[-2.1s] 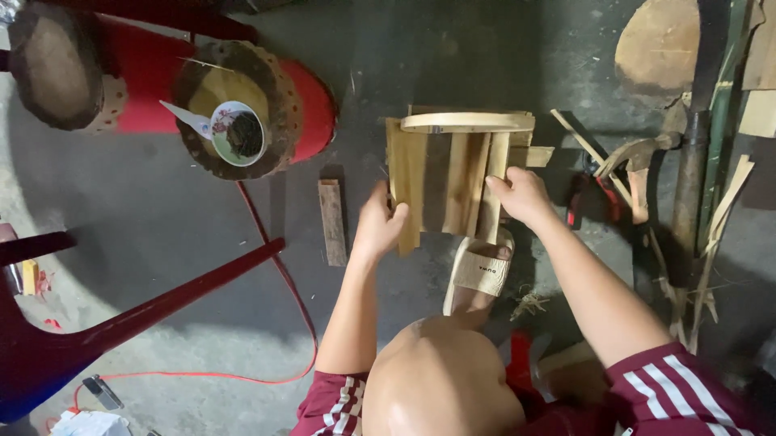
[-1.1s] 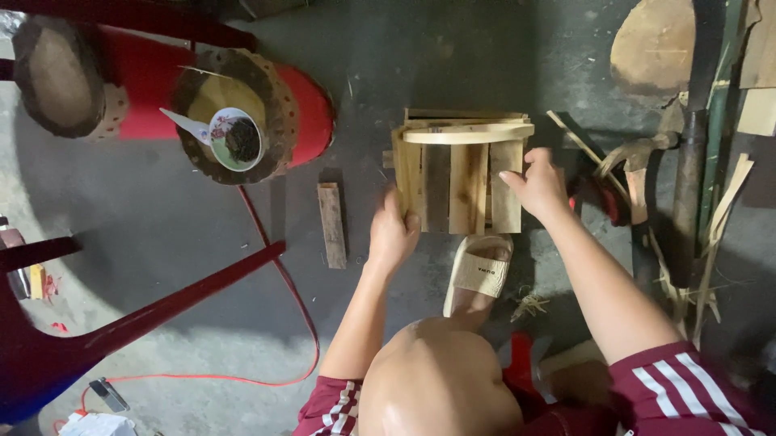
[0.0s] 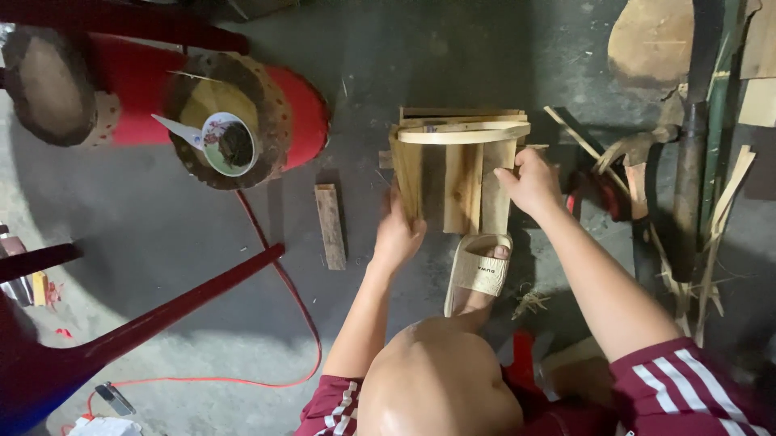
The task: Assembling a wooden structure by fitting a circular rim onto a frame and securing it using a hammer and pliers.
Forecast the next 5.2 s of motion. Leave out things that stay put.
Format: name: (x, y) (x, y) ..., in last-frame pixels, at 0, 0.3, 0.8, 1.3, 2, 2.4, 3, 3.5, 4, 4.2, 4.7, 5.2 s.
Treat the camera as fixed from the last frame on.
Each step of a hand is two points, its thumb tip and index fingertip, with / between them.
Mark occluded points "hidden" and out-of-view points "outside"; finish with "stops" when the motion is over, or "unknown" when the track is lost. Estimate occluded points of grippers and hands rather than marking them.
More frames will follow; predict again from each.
left hand: (417, 221)/(396, 179) (418, 224)/(394, 178) (436, 218)/(401, 176) (487, 174)/(491, 139) (486, 164)/(496, 128) (486, 163)/(497, 130) (495, 158)/(502, 126) (495, 158)/(502, 126) (496, 162)/(503, 131) (495, 162)/(503, 130) (484, 178)/(489, 172) (491, 167)/(499, 148)
right hand: (499, 173)/(518, 164) (513, 134)/(521, 110) (523, 124)/(524, 115) (524, 129)/(524, 121) (520, 132)/(522, 124) (523, 128)/(524, 124) (525, 129)/(528, 124) (526, 131)/(525, 128) (552, 155)/(558, 129) (550, 156)/(548, 151) (512, 161)/(516, 162) (512, 137)/(504, 135)

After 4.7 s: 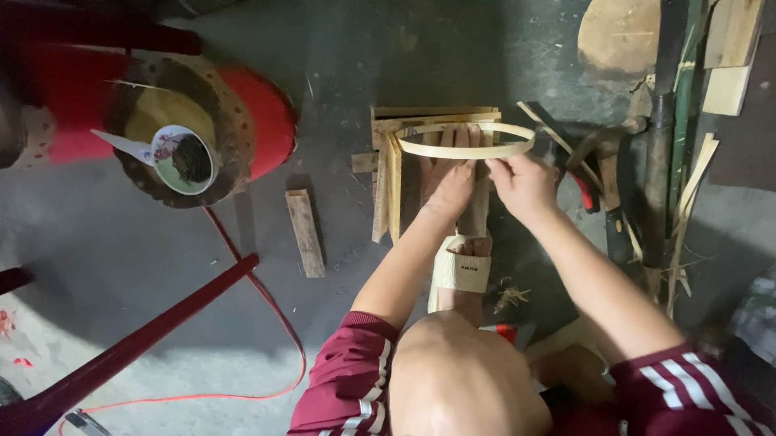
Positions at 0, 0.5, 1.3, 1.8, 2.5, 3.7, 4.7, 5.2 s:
claw hammer: (610, 188) (610, 188) (610, 188) (610, 188) (613, 183) (520, 183) (519, 180) (524, 177)
left hand: (460, 177)/(465, 170) (467, 165)/(474, 146) (479, 137)/(474, 131) (481, 142)/(476, 136) (478, 133)/(476, 126) (476, 140)/(473, 137) (478, 143)/(473, 139) (480, 146)/(472, 140)
right hand: (487, 161)/(491, 161) (486, 135)/(478, 133) (488, 138)/(476, 131) (484, 137)/(477, 130) (607, 189)/(620, 177) (513, 192)/(526, 177) (513, 186)/(523, 180) (518, 185)/(524, 178)

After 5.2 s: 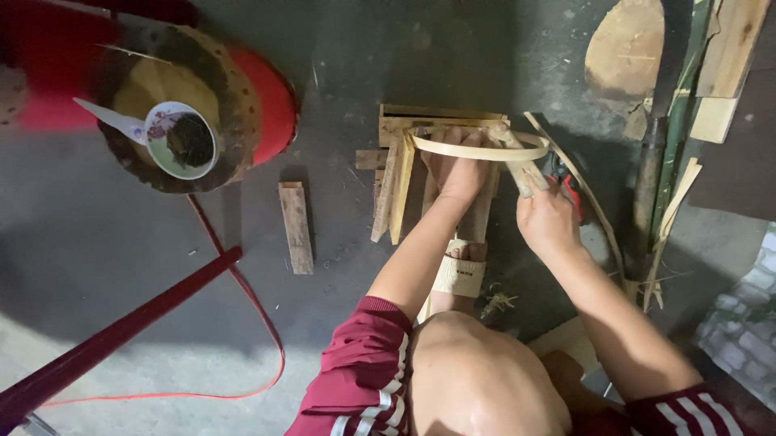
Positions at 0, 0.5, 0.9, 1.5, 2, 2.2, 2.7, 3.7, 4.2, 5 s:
left hand: (490, 147)/(483, 141) (492, 143)/(477, 143) (495, 142)/(483, 145) (479, 147)/(483, 142) (473, 152)/(480, 149) (489, 147)/(487, 138) (486, 151)/(483, 144) (474, 164)/(482, 137) (458, 165)/(471, 137) (473, 165)/(483, 139)

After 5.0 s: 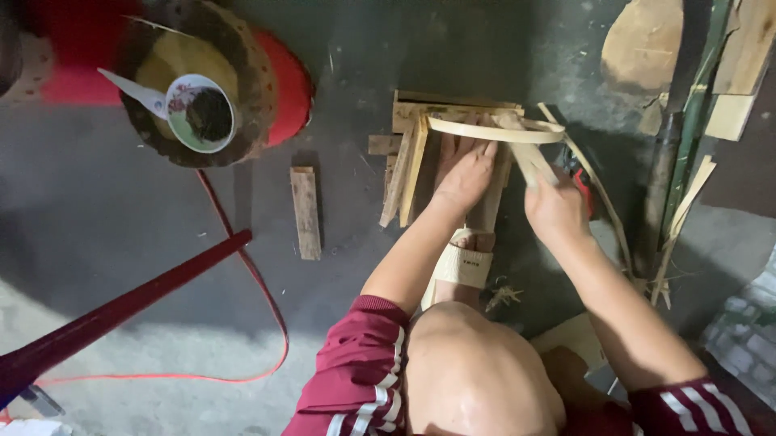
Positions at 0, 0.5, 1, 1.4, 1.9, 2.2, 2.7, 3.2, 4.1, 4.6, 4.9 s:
claw hammer: (538, 172) (541, 173) (539, 172) (527, 176) (540, 175) (521, 170) (544, 179) (596, 189) (622, 183) (622, 183) (606, 183)
left hand: (485, 157)/(497, 131) (470, 158)/(483, 132) (483, 156)/(494, 133) (478, 157)/(484, 139) (474, 157)/(484, 134) (482, 160)/(487, 144) (491, 146)/(496, 119) (495, 125)/(493, 119) (498, 122)/(497, 109) (507, 121)/(499, 120) (498, 125)/(493, 120)
right hand: (530, 183)/(538, 181) (539, 184)/(542, 179) (532, 181)/(547, 179) (534, 186)/(542, 178) (543, 189)/(551, 175) (534, 181)/(539, 174) (544, 188)/(555, 173) (581, 198)/(600, 189) (542, 118)/(532, 116) (544, 127)/(542, 107) (585, 175)/(596, 168)

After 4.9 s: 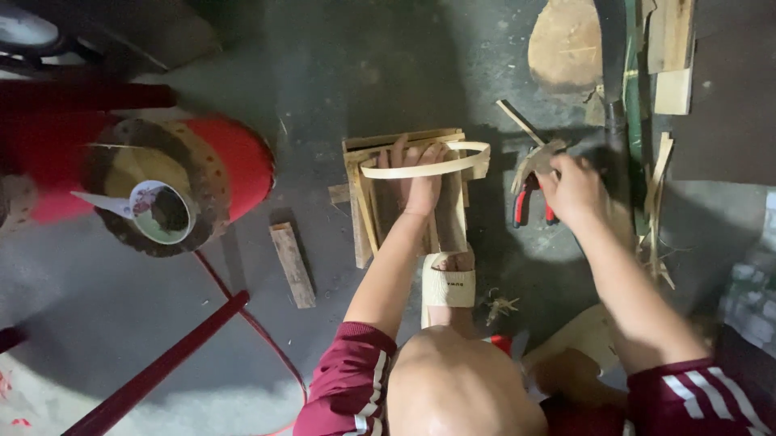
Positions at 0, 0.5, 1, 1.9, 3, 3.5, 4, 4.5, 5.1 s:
claw hammer: (558, 184) (562, 188) (491, 189) (486, 179) (490, 178) (475, 181) (476, 187) (491, 188) (480, 191)
left hand: (443, 150)/(438, 145) (438, 176)/(445, 147) (438, 179)/(444, 148) (441, 179)/(446, 152) (438, 180)/(443, 155) (426, 187)/(433, 162) (445, 180)/(448, 156) (443, 180)/(447, 160) (426, 187)/(432, 177)
right hand: (539, 179)/(549, 170) (558, 194)/(566, 186) (496, 207)/(506, 193) (489, 194)/(500, 185) (491, 193)/(504, 186) (483, 196)/(494, 188) (479, 197)/(488, 189) (495, 198)/(501, 192) (490, 196)/(501, 176)

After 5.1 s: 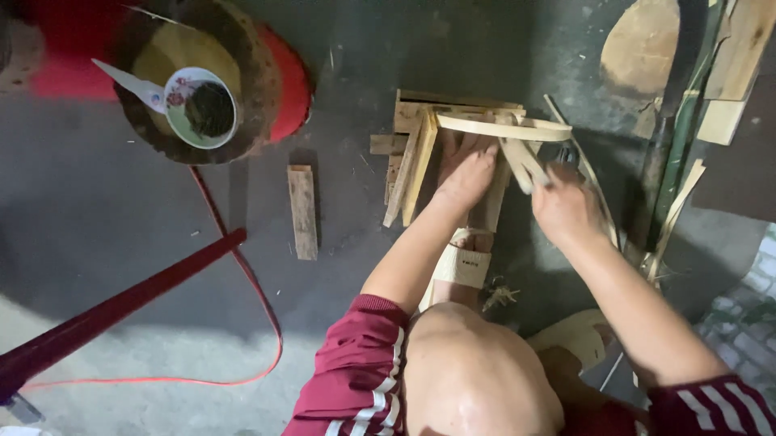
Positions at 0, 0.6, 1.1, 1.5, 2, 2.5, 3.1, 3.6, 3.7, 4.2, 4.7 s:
wooden slat frame with bamboo hoop: (468, 165) (468, 169) (468, 164) (464, 169) (470, 165) (466, 166) (461, 166) (452, 166) (466, 164) (466, 164) (476, 171)
claw hammer: (532, 173) (535, 168) (531, 175) (541, 180) (557, 187) (543, 188) (568, 195) (583, 186) (582, 188) (598, 189) (607, 212)
left hand: (481, 156)/(487, 147) (490, 158)/(494, 138) (487, 156)/(499, 141) (486, 164)/(490, 157) (490, 162)/(496, 148) (485, 160)/(488, 157) (482, 154)/(488, 144) (480, 185)/(490, 150) (474, 197)/(491, 180) (395, 213)/(363, 176) (423, 225)/(364, 175)
right hand: (538, 181)/(552, 163) (542, 178)/(559, 171) (538, 187)/(550, 165) (550, 195)/(556, 173) (553, 193)/(559, 177) (549, 187)/(554, 174) (570, 208)/(584, 191) (570, 195)/(590, 182) (569, 195)/(588, 184) (576, 200)/(594, 184) (535, 198)/(538, 192)

